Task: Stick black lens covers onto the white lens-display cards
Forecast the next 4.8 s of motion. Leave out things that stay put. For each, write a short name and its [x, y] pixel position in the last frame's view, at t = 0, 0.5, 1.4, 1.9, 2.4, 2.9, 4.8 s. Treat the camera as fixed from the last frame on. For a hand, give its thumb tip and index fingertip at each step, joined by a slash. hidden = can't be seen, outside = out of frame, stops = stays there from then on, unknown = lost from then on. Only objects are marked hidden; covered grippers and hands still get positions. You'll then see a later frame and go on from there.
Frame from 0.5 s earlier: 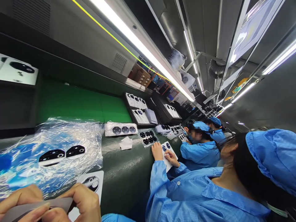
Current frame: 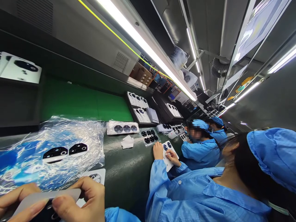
white lens-display card: [46, 207] outside [35, 215] [39, 210] [37, 210] [33, 213] outside
right hand: [51, 196]/[60, 205] [59, 184]/[60, 197] [69, 175]/[67, 187] [62, 172]/[63, 183] stops

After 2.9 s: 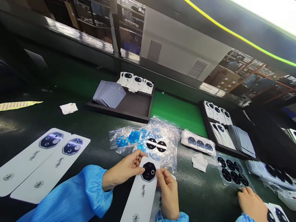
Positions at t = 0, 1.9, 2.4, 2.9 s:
white lens-display card: [143, 191] [138, 162] [132, 94] [134, 83]
left hand: [149, 170]/[147, 160] [123, 136]/[127, 132] unknown

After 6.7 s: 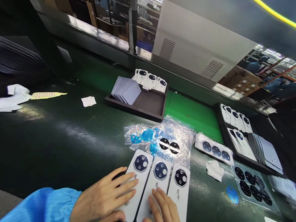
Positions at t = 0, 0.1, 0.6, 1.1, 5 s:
left hand: [130, 214]/[137, 193] [132, 193]/[138, 185] [139, 166]/[143, 165] [142, 157]/[145, 162] unknown
right hand: [144, 220]/[146, 197] [141, 208]/[141, 190] [143, 194]/[138, 186] [146, 191]/[140, 186] unknown

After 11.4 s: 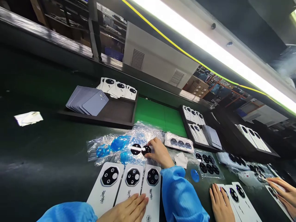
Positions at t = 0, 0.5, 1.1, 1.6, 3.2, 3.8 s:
black lens cover: [146, 150] [145, 150] [166, 162] [163, 169] [173, 175] hidden
right hand: [145, 156]/[147, 147] [146, 155]/[145, 148] [164, 165]/[162, 159] [163, 172]/[162, 168] [176, 181]/[167, 171] unknown

